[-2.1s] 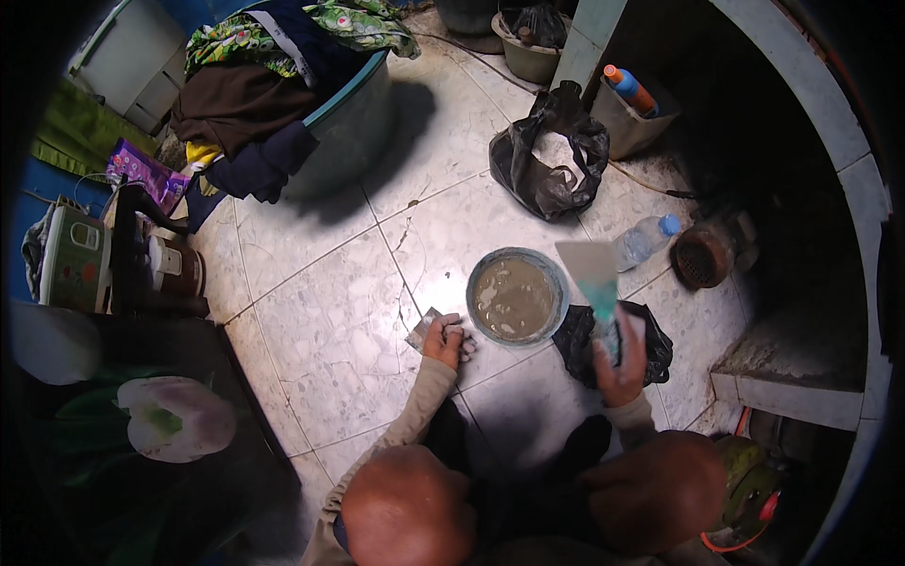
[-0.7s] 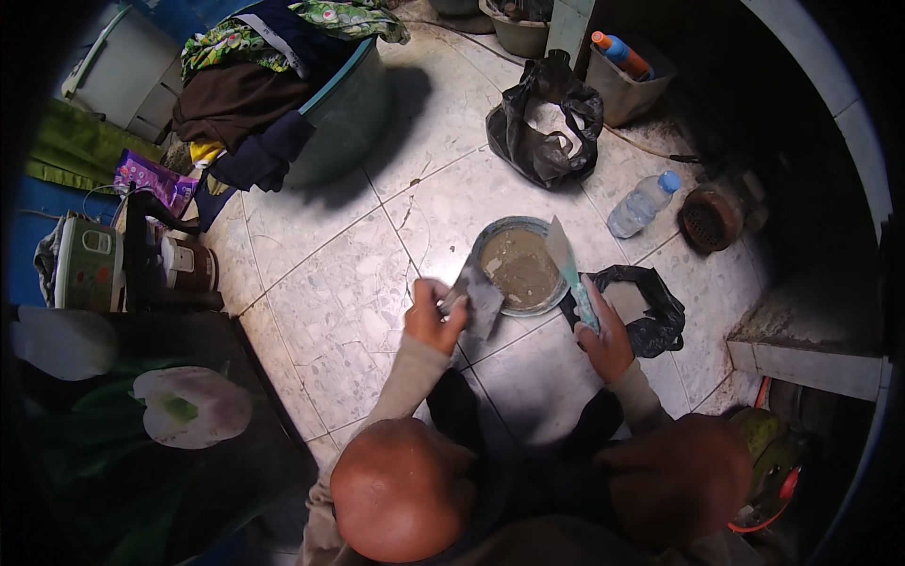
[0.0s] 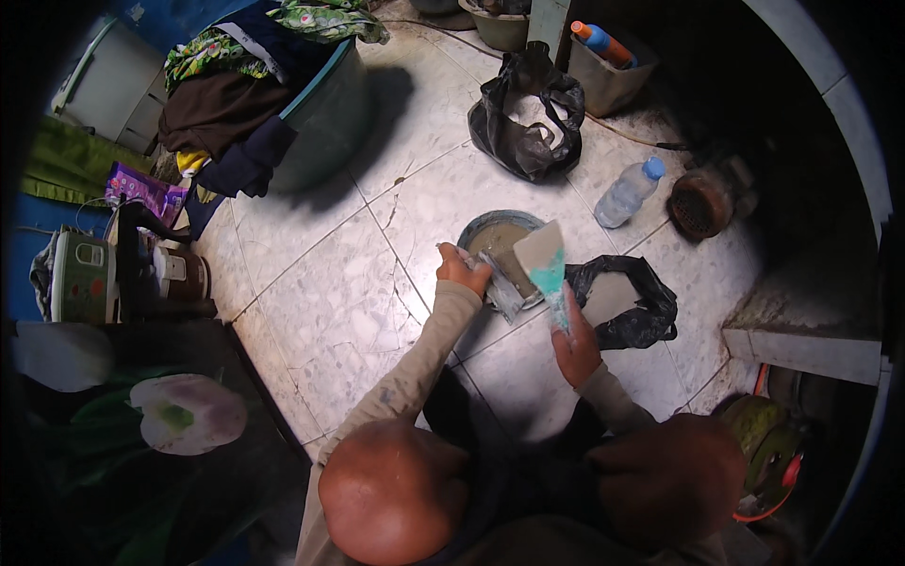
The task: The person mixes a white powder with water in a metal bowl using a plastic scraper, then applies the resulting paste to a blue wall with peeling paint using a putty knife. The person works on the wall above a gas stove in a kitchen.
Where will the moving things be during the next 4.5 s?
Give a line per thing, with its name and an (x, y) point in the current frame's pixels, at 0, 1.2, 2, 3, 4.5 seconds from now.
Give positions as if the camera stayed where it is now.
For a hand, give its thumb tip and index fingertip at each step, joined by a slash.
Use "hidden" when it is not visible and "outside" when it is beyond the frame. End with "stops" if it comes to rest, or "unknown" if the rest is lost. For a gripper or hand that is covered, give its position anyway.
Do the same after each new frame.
teal-handled putty knife: (549, 276) (534, 304) (555, 295) (539, 270) (544, 276)
rectangular metal scraper blade: (499, 287) (498, 285) (506, 291) (518, 271) (524, 258)
left hand: (483, 266)/(458, 257) (487, 258)/(465, 248) (482, 268)/(462, 261) (524, 273)/(512, 258) (526, 284)/(525, 266)
right hand: (554, 333)/(566, 288) (549, 351)/(543, 301) (566, 324)/(558, 282) (550, 317)/(550, 277) (573, 317)/(552, 295)

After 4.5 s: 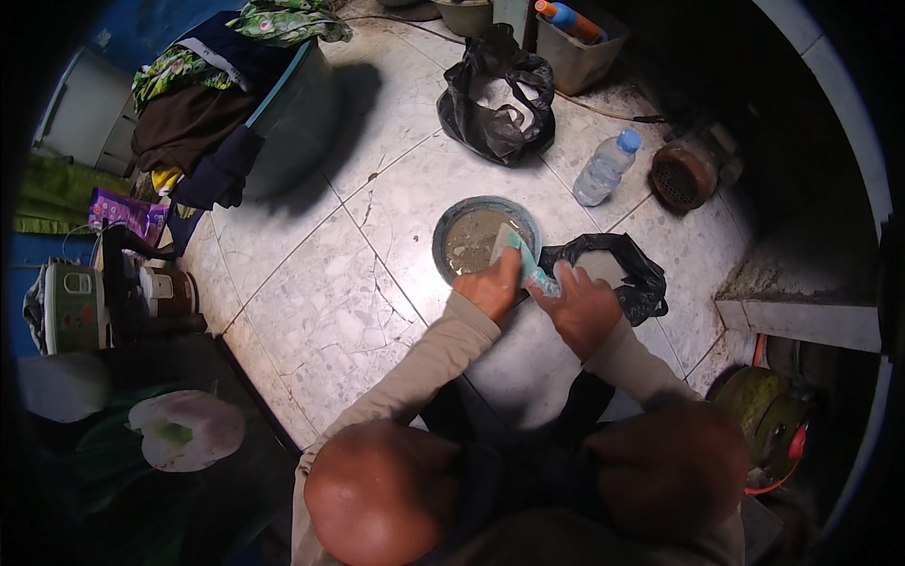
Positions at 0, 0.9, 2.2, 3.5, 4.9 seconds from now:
teal-handled putty knife: (526, 260) (519, 262) (464, 262) (452, 241) (452, 241)
rectangular metal scraper blade: (505, 243) (462, 261) (401, 288) (384, 214) (384, 214)
left hand: (510, 269)/(507, 252) (459, 236)/(441, 229) (395, 295)/(385, 281) (414, 174)/(405, 157) (448, 98)/(445, 72)
right hand: (560, 301)/(536, 279) (554, 312)/(558, 262) (492, 297)/(499, 266) (508, 182)/(508, 170) (499, 134)/(506, 123)

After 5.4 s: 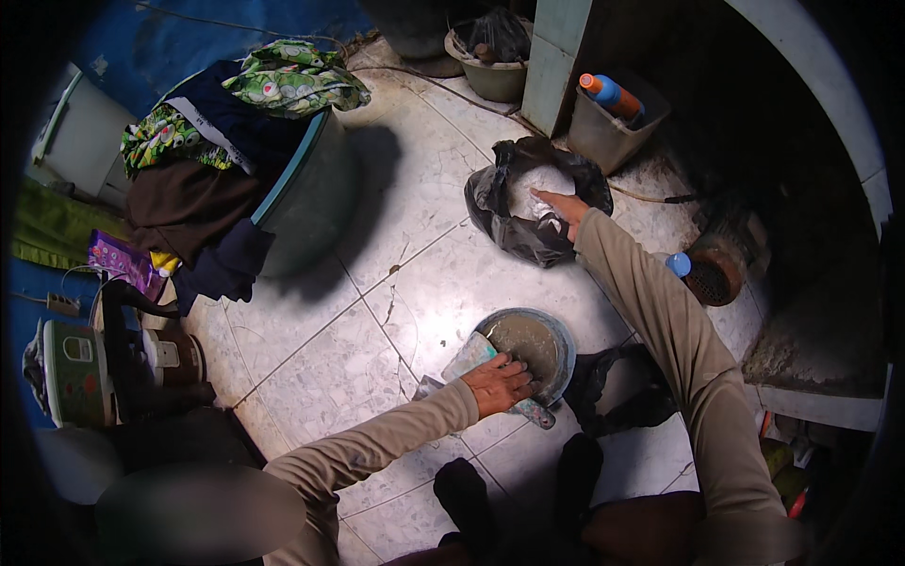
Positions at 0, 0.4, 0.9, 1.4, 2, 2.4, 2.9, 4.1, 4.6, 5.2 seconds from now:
teal-handled putty knife: (488, 374) (485, 370) (455, 406) (455, 414) (459, 409) (464, 406) (467, 402) (539, 349) (536, 367) (530, 360)
small black plastic bag of grey powder: (622, 389) (622, 389) (622, 389) (622, 389) (622, 389) (622, 389) (622, 389) (622, 389) (622, 389) (619, 409)
left hand: (509, 397)/(537, 383) (507, 403)/(525, 394) (474, 441)/(504, 432) (473, 454)/(502, 441) (477, 449)/(507, 438) (480, 449)/(510, 439) (483, 447)/(511, 437) (493, 348)/(501, 328) (529, 419)/(520, 409) (596, 410)/(588, 383)
right hand: (531, 191)/(534, 201) (537, 176)/(532, 180) (536, 258)/(533, 275) (496, 341)/(505, 328) (548, 346)/(535, 343) (523, 359)/(515, 360) (528, 349)/(509, 340) (578, 372)/(568, 341) (587, 357)/(577, 342) (583, 353)/(570, 332)

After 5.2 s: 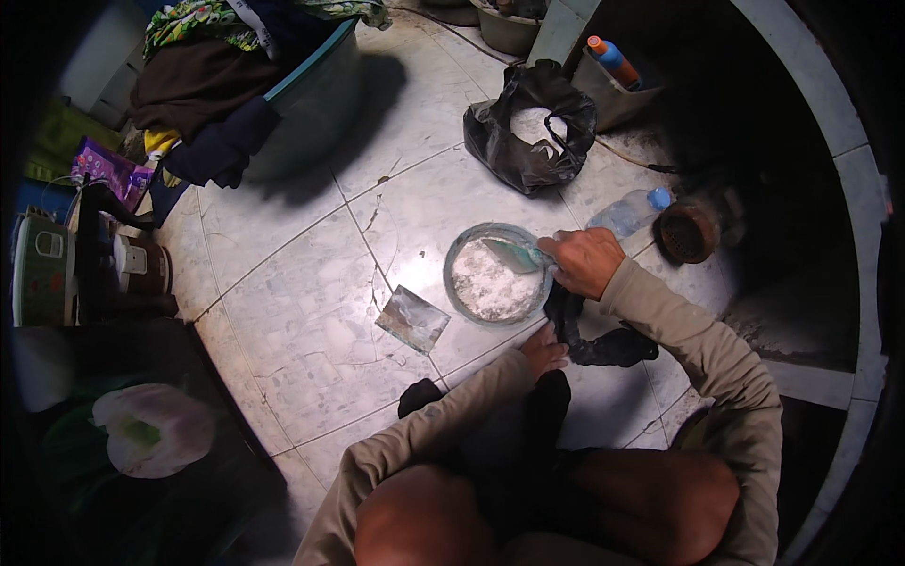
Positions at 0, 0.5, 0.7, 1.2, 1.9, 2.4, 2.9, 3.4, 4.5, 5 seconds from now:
teal-handled putty knife: (520, 255) (524, 255) (513, 258) (514, 271) (508, 284) (515, 253) (483, 278) (514, 276) (485, 285) (489, 313)
round mixing bowl of paste: (498, 275) (498, 275) (498, 275) (498, 275) (500, 274) (500, 274) (501, 271) (498, 276) (499, 294) (500, 298)
small black plastic bag of grey powder: (600, 325) (606, 289) stops
left hand: (567, 347)/(560, 323) (527, 352)/(521, 342) (485, 339)/(473, 333) (466, 304)/(457, 287) (465, 305)/(458, 288) (467, 307)/(456, 285) (462, 305)/(459, 285) (453, 283)/(447, 262) (453, 284)/(455, 268) (459, 275)/(464, 262)
right hand: (566, 271)/(555, 248) (558, 264)/(546, 244) (540, 264)/(535, 241) (525, 290)/(514, 262) (522, 301)/(503, 276) (513, 268)/(516, 240) (503, 301)/(480, 279) (526, 287)/(501, 263) (486, 301)/(480, 271) (508, 330)/(489, 328)

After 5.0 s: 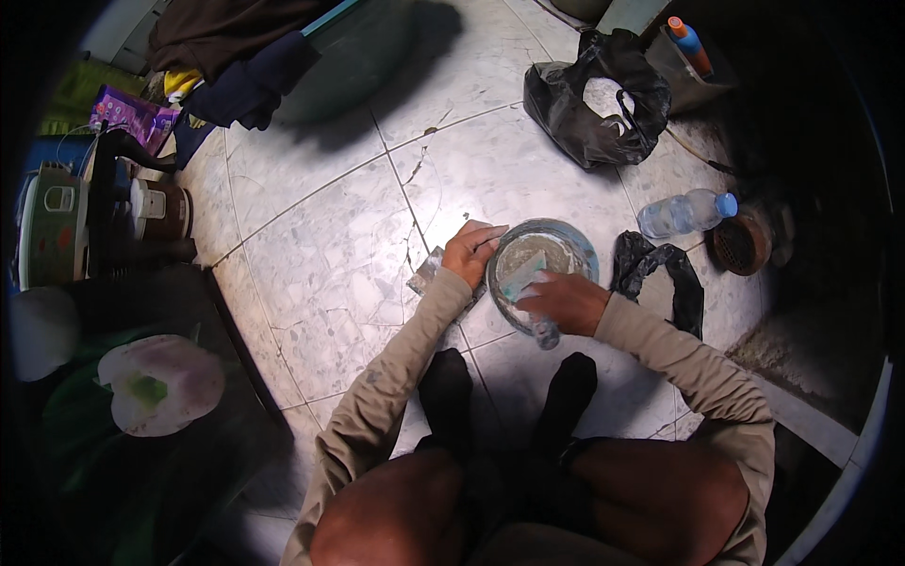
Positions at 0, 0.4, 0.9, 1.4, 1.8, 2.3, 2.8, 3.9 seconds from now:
teal-handled putty knife: (529, 290) (547, 264) (534, 298) (548, 282) (529, 274) (539, 306) (568, 297) (569, 279)
left hand: (500, 244)/(507, 230) (501, 244)/(506, 228) (502, 248)/(513, 234) (498, 257)/(504, 241) (504, 256)/(512, 244) (507, 254)/(515, 242) (507, 254)/(516, 238) (503, 263)/(518, 233)
right hand: (546, 311)/(526, 306) (547, 273)/(537, 249) (550, 322)/(528, 314) (557, 302)/(544, 276) (533, 288)/(529, 267) (557, 334)/(535, 330) (568, 312)/(555, 285) (561, 300)/(557, 276)

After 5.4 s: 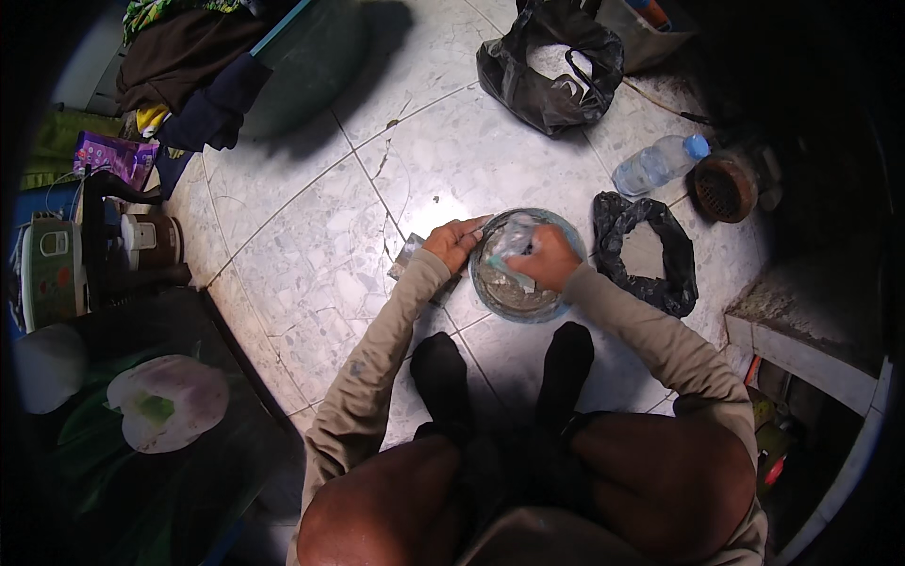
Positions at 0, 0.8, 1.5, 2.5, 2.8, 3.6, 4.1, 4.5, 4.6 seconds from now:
teal-handled putty knife: (512, 252) (560, 267) (546, 254) (556, 226) (535, 261) (533, 263) (576, 227) (560, 240) (559, 241)
round mixing bowl of paste: (527, 265) (533, 236) stops
left hand: (478, 237)/(483, 223) (474, 245)/(476, 218) (479, 254)/(474, 223) (484, 255)/(482, 222) (482, 254)/(481, 223) (483, 244)/(483, 214) (481, 240)/(478, 206) (486, 258)/(478, 227) (487, 259)/(478, 228)
right hand: (508, 262)/(512, 248) (557, 286)/(548, 266) (549, 280)/(538, 254) (551, 238)/(548, 217) (540, 284)/(531, 264) (540, 295)/(536, 289) (573, 239)/(565, 222) (562, 251)/(560, 228) (562, 252)/(561, 230)

